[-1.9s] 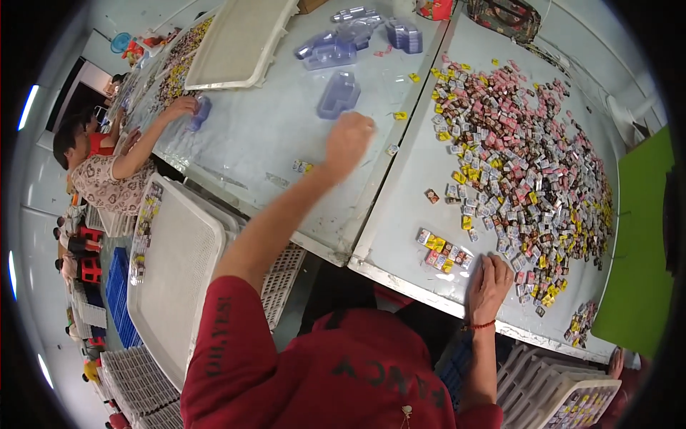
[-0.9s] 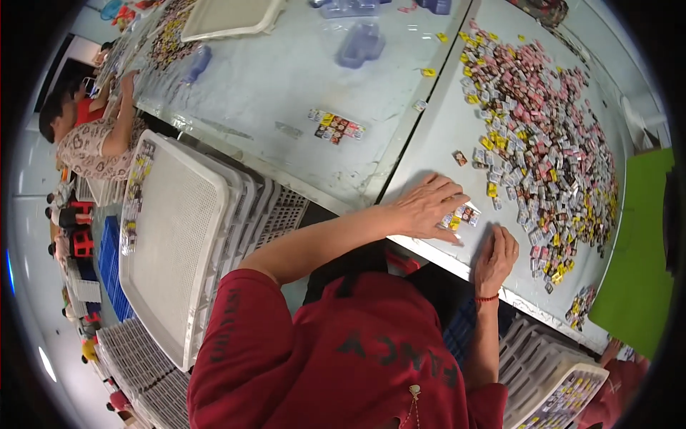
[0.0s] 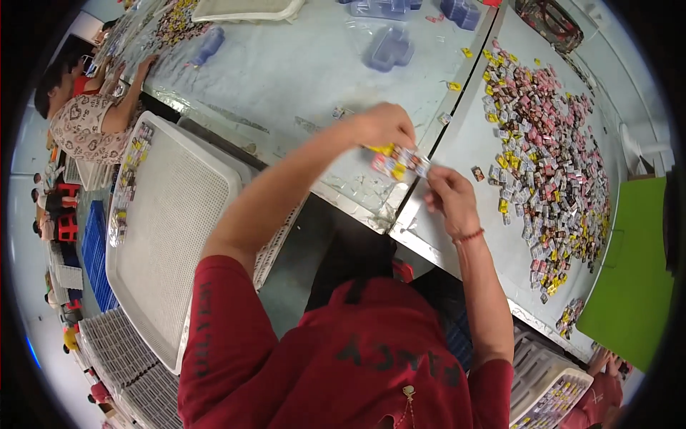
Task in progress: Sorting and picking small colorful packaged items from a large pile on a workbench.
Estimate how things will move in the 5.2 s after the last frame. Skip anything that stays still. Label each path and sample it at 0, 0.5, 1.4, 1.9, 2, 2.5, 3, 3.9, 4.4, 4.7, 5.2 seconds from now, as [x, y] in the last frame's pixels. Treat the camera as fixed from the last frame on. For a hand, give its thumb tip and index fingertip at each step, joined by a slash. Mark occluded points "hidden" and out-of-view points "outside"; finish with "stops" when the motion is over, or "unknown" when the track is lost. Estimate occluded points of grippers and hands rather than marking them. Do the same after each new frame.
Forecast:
clear blister tray filled with colorful packets: [398, 162] [359, 129] [367, 127] [367, 127] [367, 127] [367, 127] [367, 127] hidden hidden hidden hidden
left hand: [410, 149]/[407, 145] [372, 107]/[368, 103] [386, 59]/[377, 54] [375, 44]/[370, 43] [375, 43]/[367, 43] [439, 203]/[448, 201] [523, 96]/[521, 73] [529, 63]/[531, 52] [569, 91]/[569, 77] [568, 104]/[568, 101] [561, 69]/[557, 57]
right hand: [431, 174]/[428, 173] [385, 139]/[389, 136] [395, 188]/[397, 178] [390, 186]/[394, 174] [390, 187]/[393, 176] [510, 198]/[511, 189] [590, 153]/[594, 151] [592, 122]/[592, 123] [579, 99]/[582, 95] [575, 123]/[570, 115] [586, 103]/[598, 111]

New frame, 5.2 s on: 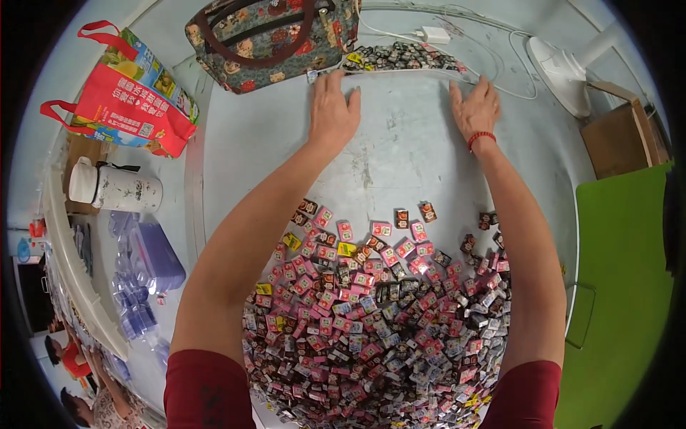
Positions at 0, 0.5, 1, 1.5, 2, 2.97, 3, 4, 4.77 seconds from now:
bunch of small black packets: [402, 58] [402, 58] [400, 59] [393, 67] [385, 92] hidden hidden hidden hidden
long thin white strip: [394, 73] [397, 40] hidden hidden hidden hidden hidden hidden hidden
white charger cable: [502, 86] [502, 86] [502, 86] [502, 86] [502, 86] [436, 91] [441, 82] [439, 73] [439, 73]
left hand: [360, 91]/[341, 70] [343, 68]/[337, 68] [340, 46]/[338, 27] [368, 53]/[358, 42] [382, 49]/[377, 34] [301, 113]/[299, 99] [291, 111]/[290, 99] [252, 178]/[255, 157] [334, 359]/[336, 350]
right hand: [450, 87]/[478, 77] [467, 70]/[476, 81] [449, 61]/[457, 55] [428, 47]/[429, 43] [393, 52]/[398, 44] [421, 83]/[425, 77] [421, 75]/[426, 70] [382, 104]/[384, 95] [398, 219]/[400, 201]

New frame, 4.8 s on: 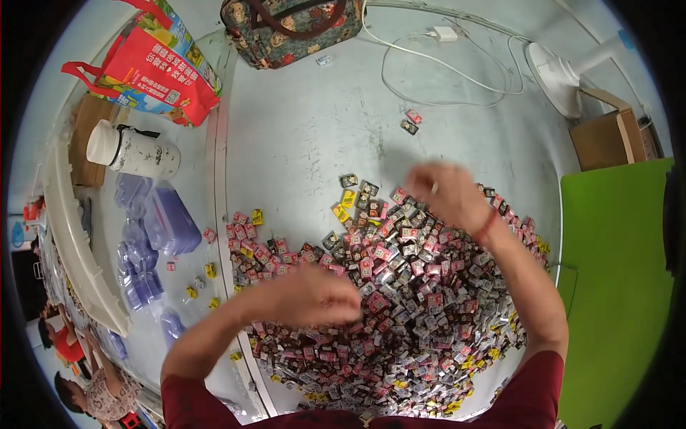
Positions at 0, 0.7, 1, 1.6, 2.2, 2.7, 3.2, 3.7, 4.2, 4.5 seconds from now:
stack of bluish blister trays: [171, 325] [171, 325] [171, 325] [171, 325] [171, 325] [171, 325] [176, 318] [177, 323] [178, 356] [178, 356]
left hand: [350, 314]/[350, 307] [349, 168]/[346, 147] [363, 233]/[341, 218] [370, 319]/[364, 315] [376, 337]/[360, 310] [212, 322]/[201, 317] [192, 315]/[184, 311] [171, 316]/[170, 311] [250, 379]/[241, 371] [302, 388]/[297, 385]
right hand: [407, 192]/[408, 177] [397, 207]/[399, 194] [383, 223]/[386, 204] [390, 336]/[380, 323] [379, 332]/[375, 314] [387, 397]/[388, 390] [331, 410]/[321, 406] [324, 379]/[314, 369] [338, 421]/[329, 420] [337, 425]/[331, 422]

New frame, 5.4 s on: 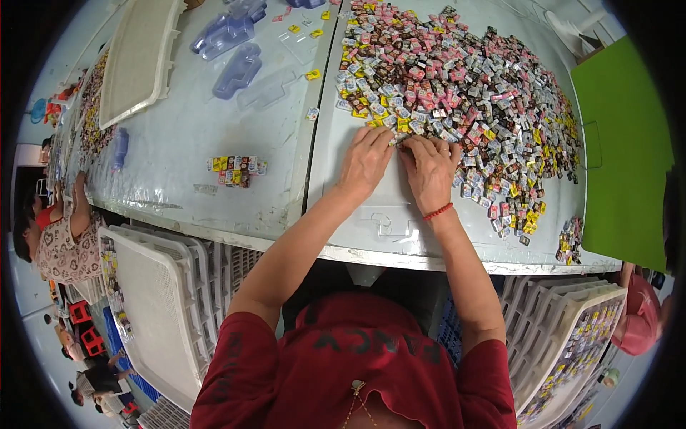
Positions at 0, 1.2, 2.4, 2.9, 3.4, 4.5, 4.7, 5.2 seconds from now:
small yellow packet: hidden [370, 150] [349, 170] [348, 169] [348, 169] [351, 171] stops
small pink packet: hidden hidden hidden hidden [444, 105] [403, 171] [404, 172] hidden
left hand: [390, 149]/[390, 134] [352, 152]/[357, 142] [353, 177]/[350, 163] [346, 138]/[349, 126] [328, 168]/[328, 159] [359, 185]/[363, 162] [360, 185]/[365, 160] [348, 184]/[353, 158]
right hand: [406, 152]/[408, 143] [393, 149]/[389, 141] [397, 178]/[393, 162] [421, 160]/[420, 150] [450, 104]/[451, 102] [409, 183]/[406, 161] [405, 182]/[400, 158] [398, 182]/[392, 157]

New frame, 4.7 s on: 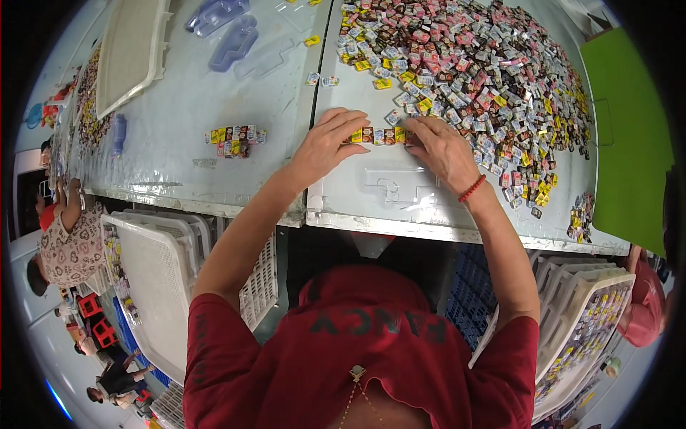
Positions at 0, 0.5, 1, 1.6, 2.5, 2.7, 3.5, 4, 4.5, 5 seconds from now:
small brown packet: [368, 135] [368, 134] [372, 139] [390, 179] hidden hidden hidden hidden hidden hidden
small white packet: [378, 136] [379, 135] [382, 139] [402, 178] stops
small brown packet: [389, 136] [390, 135] [392, 140] [412, 181] [414, 174] stops
small yellow packet: [400, 135] [399, 136] hidden hidden [422, 170] [423, 176] stops
small pink packet: [411, 137] hidden hidden hidden hidden hidden [432, 181] stops
left hand: [364, 151]/[369, 125] [352, 151]/[356, 123] [368, 153]/[372, 129] [389, 184]/[392, 171] [394, 201]/[391, 165] [396, 206]/[389, 161] [397, 205]/[406, 162] [489, 161]/[496, 151] [487, 152]/[497, 139] [490, 151]/[499, 144]
right hand: [412, 148]/[407, 123] [405, 148]/[398, 122] [398, 149]/[394, 130] [420, 188]/[415, 168] [421, 188]/[425, 168] [415, 197]/[423, 170] [453, 181]/[462, 162] [505, 174]/[513, 163] [512, 168]/[522, 156] [500, 158]/[508, 146]

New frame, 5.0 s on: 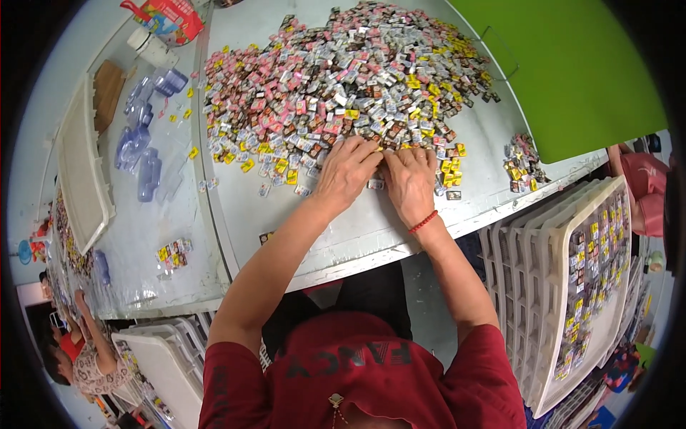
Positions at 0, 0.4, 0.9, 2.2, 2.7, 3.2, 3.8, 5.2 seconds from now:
handful of small mixed packets: hidden hidden hidden [354, 23] [350, 28] [353, 40] [416, 151] hidden
left hand: [372, 166]/[376, 155] [360, 152]/[359, 144] [358, 132]/[355, 119] [366, 33]/[341, 20] [359, 35]/[347, 28] [367, 52]/[363, 39] [416, 168]/[414, 127] [330, 198]/[327, 182]
right hand: [388, 165]/[389, 150] [438, 131]/[441, 119] [411, 83]/[411, 71] [353, 13]/[356, 13] [341, 15]/[341, 19] [355, 48]/[344, 30] [420, 125]/[407, 120] [388, 149]/[393, 141]

